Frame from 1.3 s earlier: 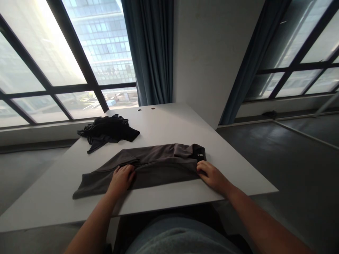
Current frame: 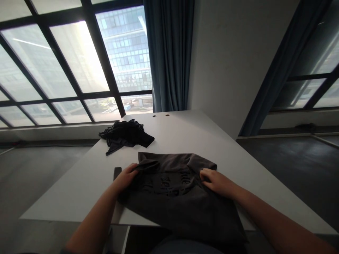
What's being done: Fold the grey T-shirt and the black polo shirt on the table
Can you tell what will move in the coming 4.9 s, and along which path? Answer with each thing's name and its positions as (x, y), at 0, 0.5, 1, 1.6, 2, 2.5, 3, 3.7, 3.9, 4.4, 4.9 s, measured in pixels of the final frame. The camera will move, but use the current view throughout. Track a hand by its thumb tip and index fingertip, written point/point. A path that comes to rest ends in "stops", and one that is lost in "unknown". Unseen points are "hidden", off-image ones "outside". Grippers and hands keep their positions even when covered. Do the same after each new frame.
grey printed T-shirt: (172, 194) (158, 153) (125, 127) (119, 135) stops
right hand: (204, 182)/(203, 182) (158, 108)/(156, 109) (165, 130)/(162, 126) (185, 167)/(182, 157) (186, 175)/(180, 165) stops

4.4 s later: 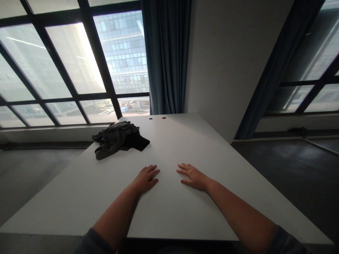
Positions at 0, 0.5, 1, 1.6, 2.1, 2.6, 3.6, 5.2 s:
grey printed T-shirt: (113, 138) (113, 138) (113, 138) (113, 138) (113, 138) (116, 136) (158, 169) (165, 162)
black polo shirt: (136, 141) (136, 141) (136, 141) (136, 141) (136, 135) (124, 131) stops
right hand: (181, 182)/(176, 170) (181, 182)/(176, 170) (180, 179)/(175, 170) (180, 177)/(175, 171) (180, 174)/(175, 171) (180, 174)/(176, 171) (187, 161)/(184, 161) unknown

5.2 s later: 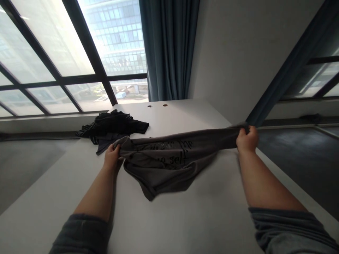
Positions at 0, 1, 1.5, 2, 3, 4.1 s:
grey printed T-shirt: (167, 159) (180, 163) (179, 165) (180, 156) (180, 153) (184, 177)
left hand: (121, 145)/(120, 144) (160, 149)/(157, 145) (158, 137)/(156, 135) (160, 123)/(158, 123) (145, 175)/(148, 172) (138, 249)/(140, 249)

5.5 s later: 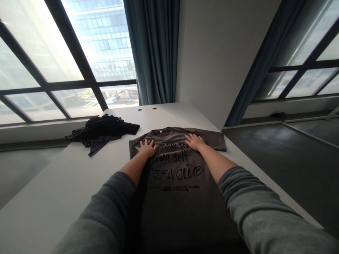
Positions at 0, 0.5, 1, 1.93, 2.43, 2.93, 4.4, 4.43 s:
grey printed T-shirt: (176, 180) (174, 185) (171, 184) (170, 183) (171, 182) (172, 179) (170, 175) (170, 176)
left hand: (158, 144)/(153, 140) (153, 134)/(150, 130) (152, 130)/(150, 126) (112, 121)/(110, 119) (109, 131)/(101, 130) (146, 156)/(147, 148) (111, 215)/(107, 200) (110, 218)/(106, 205)
right hand: (185, 140)/(185, 135) (185, 132)/(186, 128) (186, 128)/(187, 124) (186, 127)/(187, 124) (188, 126)/(190, 123) (201, 134)/(202, 132) (216, 173)/(216, 169) (217, 176)/(218, 172)

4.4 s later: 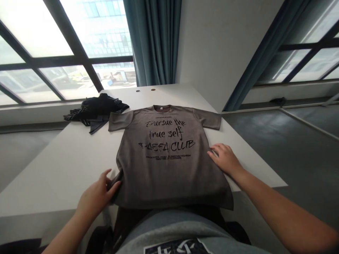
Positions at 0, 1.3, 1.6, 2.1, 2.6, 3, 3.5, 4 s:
left hand: (115, 180)/(111, 172) (107, 205)/(96, 221) (127, 152)/(125, 151) (110, 134)/(112, 133) (112, 131)/(111, 130) (118, 124)/(116, 121) (119, 123)/(115, 120) (132, 117)/(130, 118)
right hand: (209, 151)/(210, 148) (207, 165)/(206, 154) (188, 148)/(186, 139) (189, 132)/(188, 127) (189, 131)/(188, 126) (189, 132)/(188, 126) (189, 132)/(188, 126) (181, 124)/(182, 121)

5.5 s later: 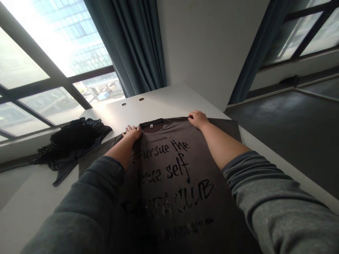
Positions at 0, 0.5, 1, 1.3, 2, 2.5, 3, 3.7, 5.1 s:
left hand: (142, 126)/(138, 123) (163, 118)/(164, 120) (162, 116)/(162, 118) (164, 116)/(163, 118) (178, 125)/(172, 119) (177, 124)/(170, 118) (170, 122)/(165, 116) (144, 132)/(141, 126) (146, 127)/(147, 124)
right hand: (189, 118)/(188, 117) (189, 114)/(187, 115) (189, 114)/(192, 117) (192, 114)/(196, 115) (194, 114)/(200, 113) (213, 111)/(214, 113) (216, 109)/(216, 111) (164, 130)/(164, 122) (161, 127)/(158, 122)

